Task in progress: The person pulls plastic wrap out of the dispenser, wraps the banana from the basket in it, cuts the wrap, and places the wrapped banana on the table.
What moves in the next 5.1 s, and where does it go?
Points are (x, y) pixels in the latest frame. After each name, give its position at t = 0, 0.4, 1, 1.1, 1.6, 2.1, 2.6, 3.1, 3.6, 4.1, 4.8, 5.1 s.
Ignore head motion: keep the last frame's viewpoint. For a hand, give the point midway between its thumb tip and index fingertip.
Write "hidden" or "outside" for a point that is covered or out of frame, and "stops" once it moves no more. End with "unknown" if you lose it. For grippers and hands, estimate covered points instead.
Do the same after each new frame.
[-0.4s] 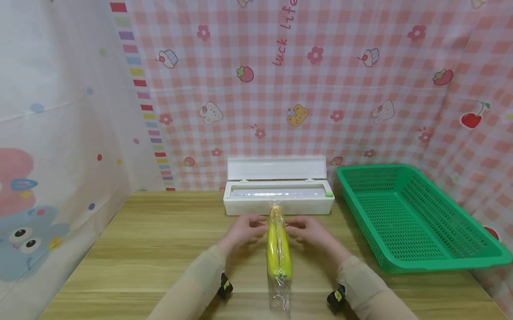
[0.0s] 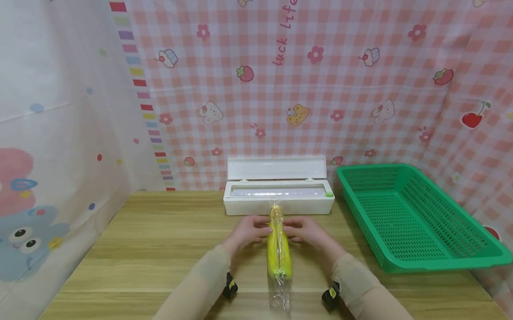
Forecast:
left hand: (270, 222) (271, 224) (272, 221) (271, 221) (270, 221) (271, 222) (269, 225) (268, 230) stops
right hand: (279, 223) (278, 225) (278, 221) (278, 220) (278, 219) (278, 221) (278, 223) (278, 229) (284, 234) (281, 245) (276, 234) (278, 231)

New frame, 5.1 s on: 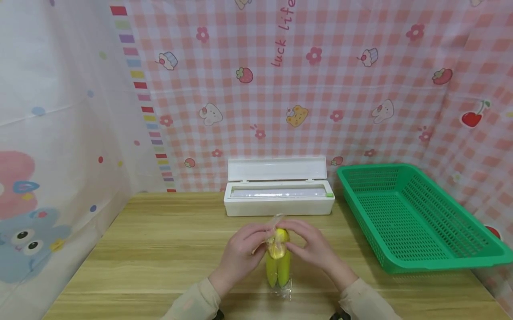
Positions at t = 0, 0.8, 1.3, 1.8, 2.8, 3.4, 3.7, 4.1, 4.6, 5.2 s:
left hand: (269, 233) (266, 242) (278, 249) (280, 253) (277, 250) (277, 246) (268, 236) (268, 226) (272, 238) (270, 235)

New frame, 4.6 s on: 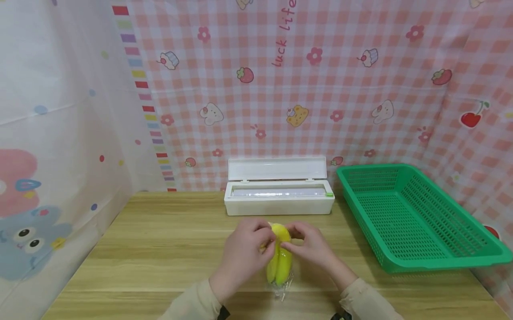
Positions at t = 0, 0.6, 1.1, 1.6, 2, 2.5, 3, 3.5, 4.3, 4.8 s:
yellow bananas in plastic wrap: (280, 250) (278, 248) (275, 239) (271, 225) (269, 221) (274, 215) (275, 211) (278, 216) (271, 229) (270, 239)
left hand: (272, 237) (270, 234) (262, 220) (249, 207) (246, 205) (246, 209) (251, 219) (257, 233) (270, 224) (278, 219)
right hand: (278, 234) (277, 233) (280, 226) (280, 232) (277, 236) (283, 231) (294, 223) (297, 218) (289, 220) (283, 221)

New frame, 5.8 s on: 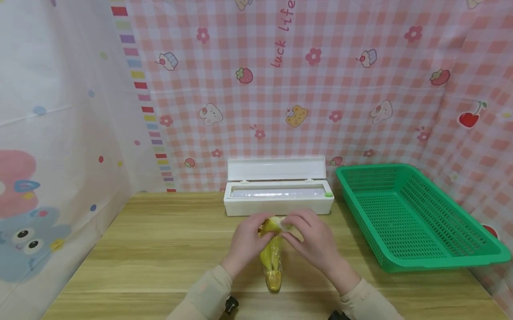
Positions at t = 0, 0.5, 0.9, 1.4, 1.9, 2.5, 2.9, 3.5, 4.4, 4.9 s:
yellow bananas in plastic wrap: (272, 251) (274, 252) (278, 252) (279, 252) (280, 250) (279, 248) (277, 246) (276, 244) (276, 241) (278, 239)
right hand: (279, 225) (285, 220) (287, 214) (284, 214) (285, 215) (283, 230) (277, 234) (278, 229) (279, 226) (282, 220)

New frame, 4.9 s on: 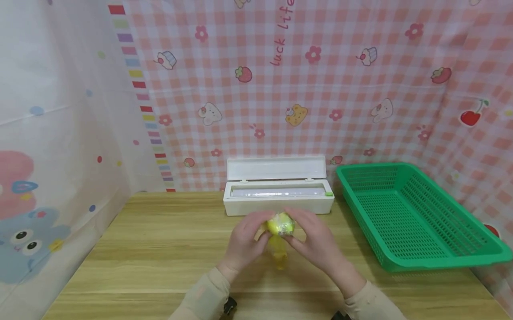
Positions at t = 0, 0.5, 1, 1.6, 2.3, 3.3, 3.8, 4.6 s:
yellow bananas in plastic wrap: (278, 239) (280, 237) (284, 238) (288, 238) (291, 230) (286, 229) (281, 233) hidden
left hand: (270, 220) (268, 218) (269, 220) (270, 219) (266, 218) (262, 230) (258, 240) unknown

